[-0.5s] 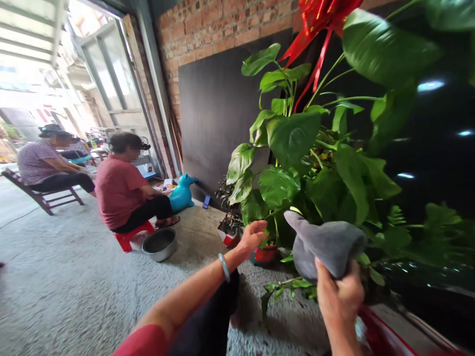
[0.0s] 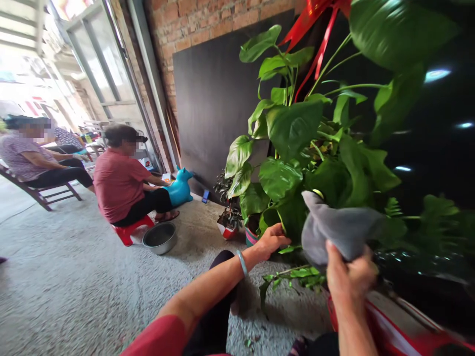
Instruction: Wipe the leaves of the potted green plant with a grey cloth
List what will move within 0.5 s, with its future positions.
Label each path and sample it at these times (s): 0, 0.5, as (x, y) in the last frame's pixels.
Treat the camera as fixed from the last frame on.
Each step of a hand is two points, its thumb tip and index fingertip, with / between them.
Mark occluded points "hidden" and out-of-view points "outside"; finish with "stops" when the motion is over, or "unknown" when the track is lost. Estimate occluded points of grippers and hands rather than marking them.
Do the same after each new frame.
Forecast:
grey cloth: (338, 229) (284, 286)
left hand: (296, 242)/(294, 234) (246, 268)/(245, 248)
right hand: (329, 244)/(342, 243) (299, 303)/(298, 288)

